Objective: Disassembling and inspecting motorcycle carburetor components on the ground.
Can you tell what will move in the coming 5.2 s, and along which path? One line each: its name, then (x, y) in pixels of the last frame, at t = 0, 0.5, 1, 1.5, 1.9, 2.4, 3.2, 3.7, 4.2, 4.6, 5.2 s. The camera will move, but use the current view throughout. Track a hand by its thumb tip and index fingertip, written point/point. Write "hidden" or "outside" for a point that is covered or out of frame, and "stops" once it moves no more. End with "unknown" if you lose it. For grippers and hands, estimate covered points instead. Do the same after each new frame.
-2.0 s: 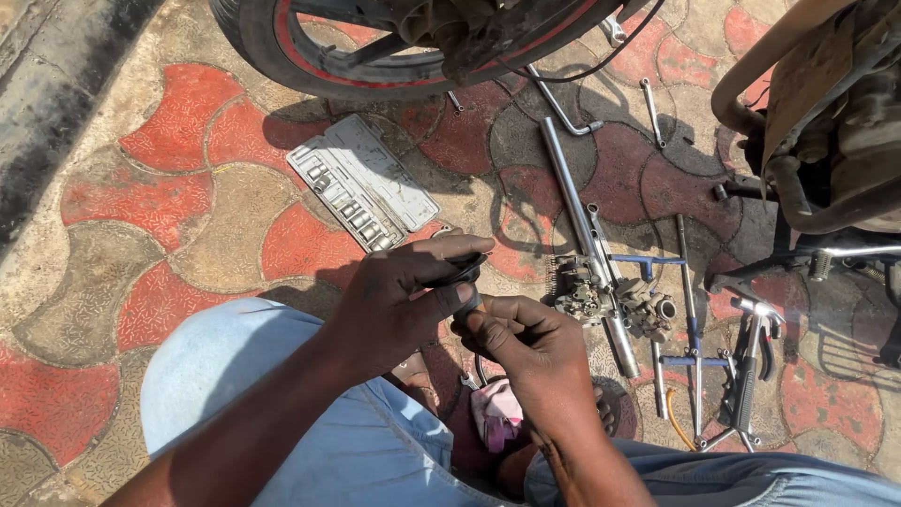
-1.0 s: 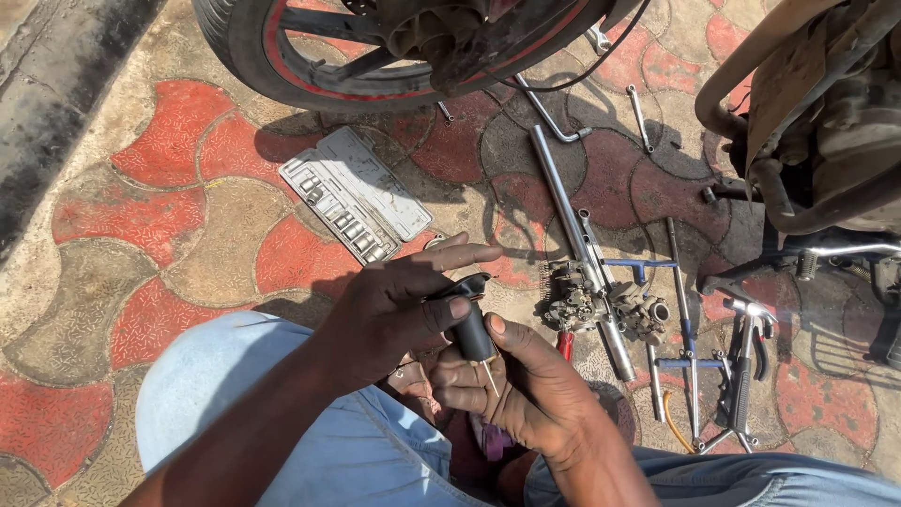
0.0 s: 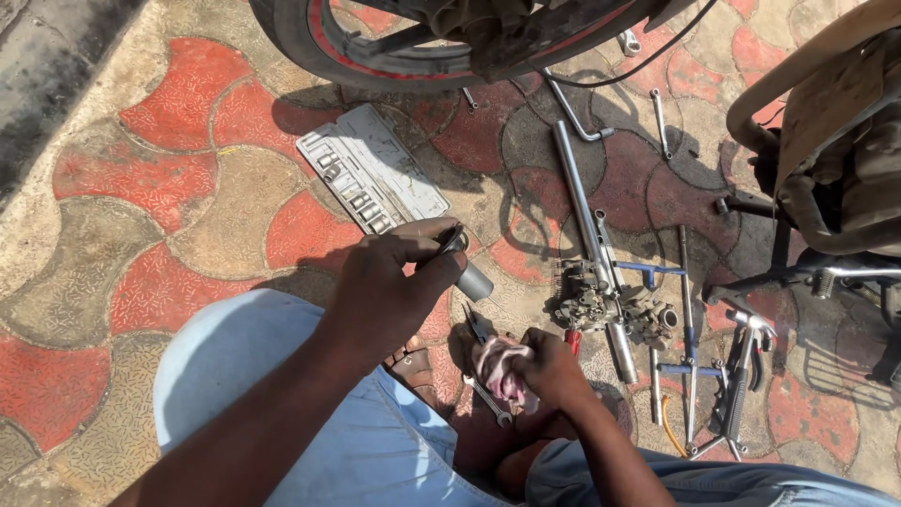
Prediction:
black carburetor slide with diaphragm and needle: (467, 273) (449, 254) (474, 261) (463, 266) (483, 283) (503, 304) (499, 280) (479, 271) (523, 357) (522, 379) (539, 364)
pink and white rag: (503, 369) (447, 288) (482, 350) (504, 272) (504, 360) (566, 318) (507, 374) (491, 312) (513, 388) stops
left hand: (459, 258)/(452, 264) (448, 270)/(435, 292) (475, 273)/(473, 292) (468, 271)/(476, 274) (497, 290)/(491, 297) (496, 304)/(506, 309) (508, 295)/(508, 313) (497, 277)/(480, 307) (530, 332)/(530, 329) (546, 379)/(538, 369) (544, 366)/(530, 292)
right hand: (512, 360)/(522, 351) (455, 316)/(477, 286) (497, 284)/(481, 276) (462, 314)/(494, 289) (514, 291)/(497, 286) (599, 274)/(555, 270) (528, 310)/(506, 299) (496, 339)/(525, 293) (570, 366)/(565, 320) (536, 390)/(539, 361) (542, 385)/(530, 334)

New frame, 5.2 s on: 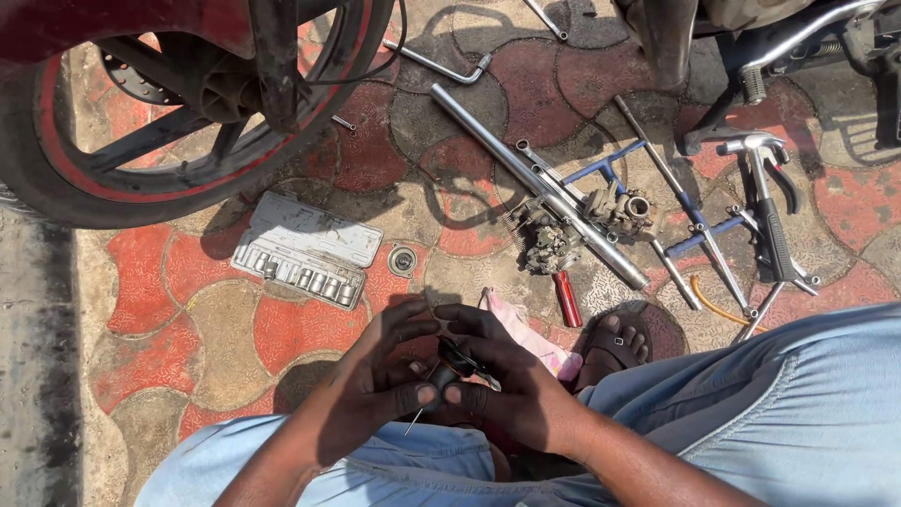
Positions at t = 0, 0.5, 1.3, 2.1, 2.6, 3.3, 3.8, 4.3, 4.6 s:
black carburetor slide with diaphragm and needle: (446, 372) (442, 378) (776, 189) (738, 203) (661, 250) (596, 355) (575, 384) (501, 483) (480, 467)
carburetor body with black intake flange: (545, 237) (545, 237) (545, 237) (538, 229) (473, 296) (358, 417) (345, 421) (338, 412) (355, 421)
left hand: (435, 382)/(423, 294) (444, 366)/(434, 286) (516, 243)/(495, 229) (546, 250)/(526, 220) (444, 343)/(454, 279) (428, 463)/(340, 413) (400, 465)/(319, 440) (393, 463)/(321, 416) (406, 465)/(336, 420)
right hand: (449, 397)/(429, 344) (458, 396)/(435, 334) (762, 213)/(770, 186) (748, 230)/(733, 208) (689, 322)/(662, 208) (605, 341)/(618, 251) (569, 431)/(577, 301) outside/(500, 488) (518, 468)/(481, 449)

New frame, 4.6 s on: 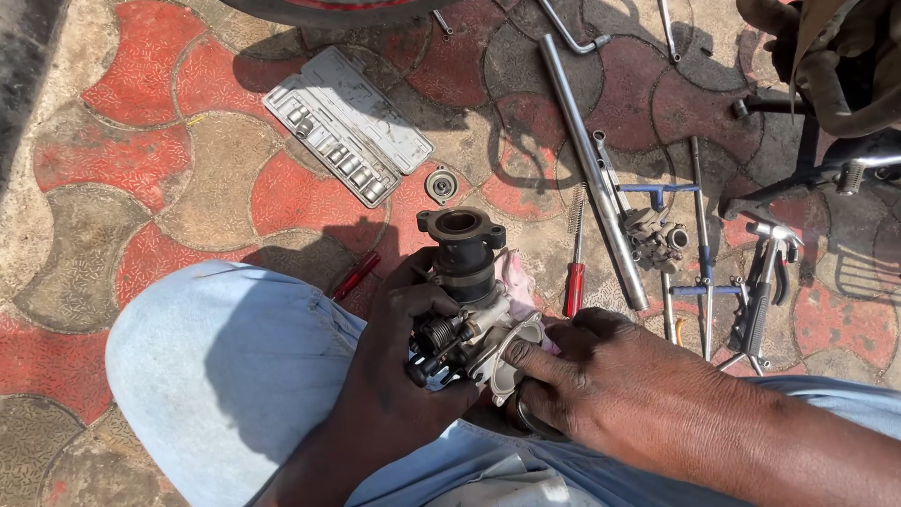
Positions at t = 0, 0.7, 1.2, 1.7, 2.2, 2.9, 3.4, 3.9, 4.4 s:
black carburetor slide with diaphragm and needle: (532, 411) (660, 437) (588, 408) (551, 437) (569, 315) (518, 323) (519, 340) (524, 349) (523, 360)
carburetor body with black intake flange: (469, 313) (457, 291) (449, 317) (450, 299) (440, 300) (426, 298) (434, 303) (437, 304) (457, 318)
left hand: (474, 379)/(450, 304) (476, 336)/(430, 295) (473, 359)/(426, 327) (467, 355)/(428, 293) (478, 357)/(425, 290) (464, 355)/(414, 289) (471, 355)/(420, 292) (476, 367)/(425, 299) (500, 380)/(452, 313)
right hand: (576, 423)/(537, 395) (695, 459)/(572, 386) (619, 419)/(544, 356) (563, 483)/(551, 437) (572, 383)/(578, 302) (478, 413)/(530, 317) (480, 425)/(522, 338) (489, 417)/(523, 340) (509, 419)/(522, 362)

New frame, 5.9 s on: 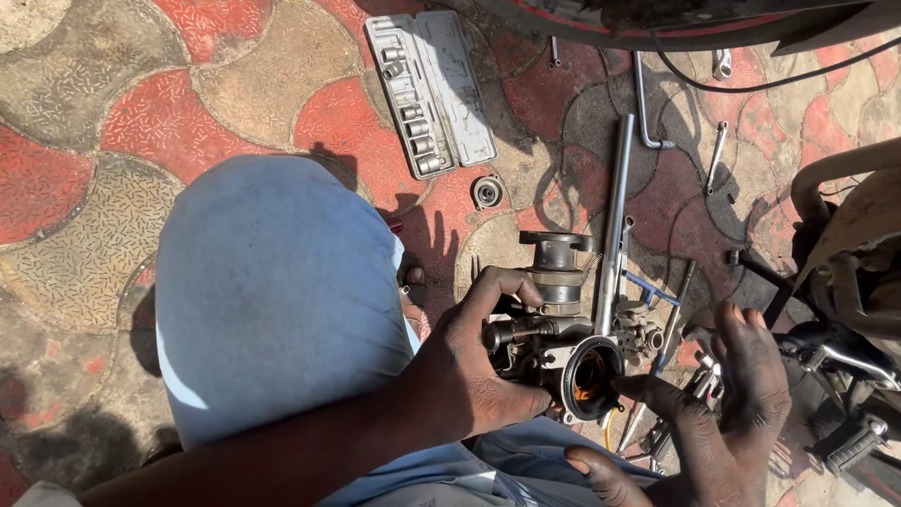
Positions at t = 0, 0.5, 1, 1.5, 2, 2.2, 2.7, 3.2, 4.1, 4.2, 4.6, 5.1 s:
black carburetor slide with diaphragm and needle: (591, 379) (612, 379) (590, 372) (579, 389) (575, 401) (573, 404) (567, 408) (565, 402) (561, 403) (556, 401) (561, 398) (526, 312)
carburetor body with black intake flange: (553, 331) (547, 325) (544, 321) (568, 330) (576, 342) (576, 344) (566, 346) (564, 339) (562, 339) (558, 338) (561, 332) (534, 270)
left hand: (561, 399)/(537, 306) (560, 394)/(528, 301) (559, 393)/(532, 298) (571, 411)/(552, 309) (578, 425)/(564, 321) (576, 426)/(563, 322) (565, 427)/(554, 323) (567, 419)/(552, 317) (561, 424)/(550, 319) (565, 420)/(543, 318) (552, 416)/(548, 318) (545, 334)/(506, 246)
right hand: (569, 454)/(627, 385) (536, 439)/(598, 371) (546, 432)/(595, 367) (581, 472)/(606, 416) (591, 476)/(613, 423) (575, 490)/(598, 430) (575, 491)/(598, 428) (562, 472)/(586, 401) (565, 476)/(585, 421) (561, 470)/(588, 417) (568, 467)/(583, 394) (649, 263)/(648, 269)

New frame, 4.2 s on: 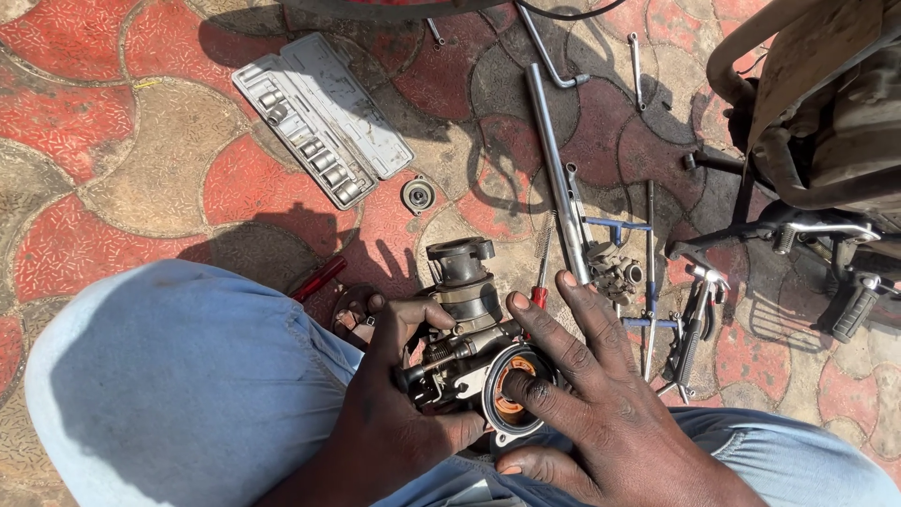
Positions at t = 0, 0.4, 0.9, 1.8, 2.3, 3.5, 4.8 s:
black carburetor slide with diaphragm and needle: (518, 389) (524, 382) (468, 305) (451, 302) (418, 328) (515, 379) (623, 361)
carburetor body with black intake flange: (469, 342) (475, 333) (426, 283) (411, 281) (393, 306) (502, 367) (612, 346)
long metal coil spring: hidden hidden hidden (543, 167) (565, 234) (643, 331) (593, 269)
left hand: (497, 420)/(451, 327) (489, 418)/(457, 325) (453, 344)/(388, 274) (408, 299)/(370, 274) (366, 302)/(367, 272) (482, 381)/(489, 329) (407, 217)/(418, 196)
right hand: (506, 470)/(528, 403) (512, 465)/(514, 385) (583, 212)/(586, 217) (534, 177)/(534, 165) (555, 241)/(555, 226) (665, 348)/(664, 321) (749, 337)/(749, 314)

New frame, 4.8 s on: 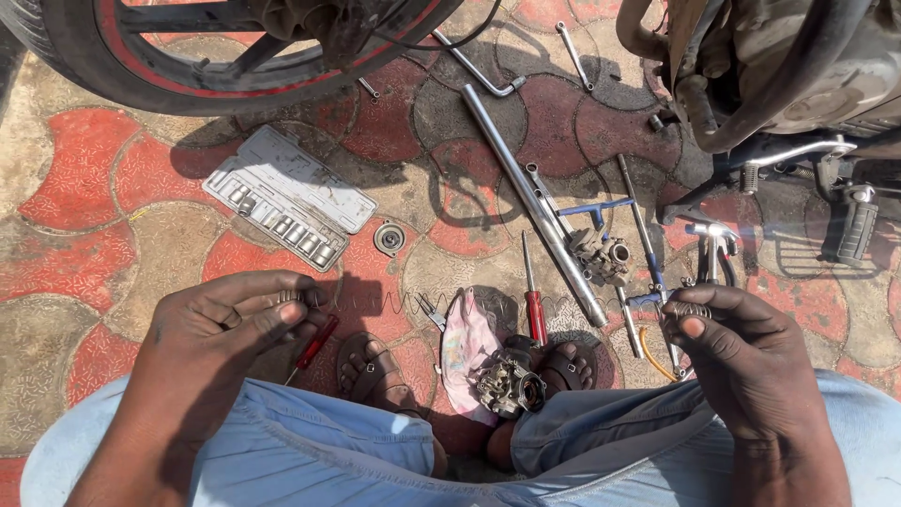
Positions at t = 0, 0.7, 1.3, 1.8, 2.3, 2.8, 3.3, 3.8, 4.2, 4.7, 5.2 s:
long metal coil spring: (493, 303) (424, 292) (499, 340) (505, 334) (460, 341) (501, 350) (517, 339) (491, 330) (452, 337) (438, 350) (515, 348)
left hand: (289, 315)/(305, 289) (70, 289)/(89, 266) (462, 359)/(467, 325) (436, 351)/(442, 320) (150, 360)/(167, 332) (451, 374)/(459, 344) (435, 365)/(438, 327) (331, 354)/(340, 317) (92, 362)/(113, 331) (57, 377)/(72, 344) (439, 372)/(447, 334)
right hand: (694, 321)/(692, 295) (774, 314)/(767, 298) (566, 360)/(562, 324) (579, 349)/(574, 320) (757, 335)/(747, 320) (563, 366)/(553, 332) (571, 358)/(564, 324) (643, 343)/(631, 312) (777, 319)/(765, 304) (822, 333)/(812, 315) (575, 361)/(564, 322)

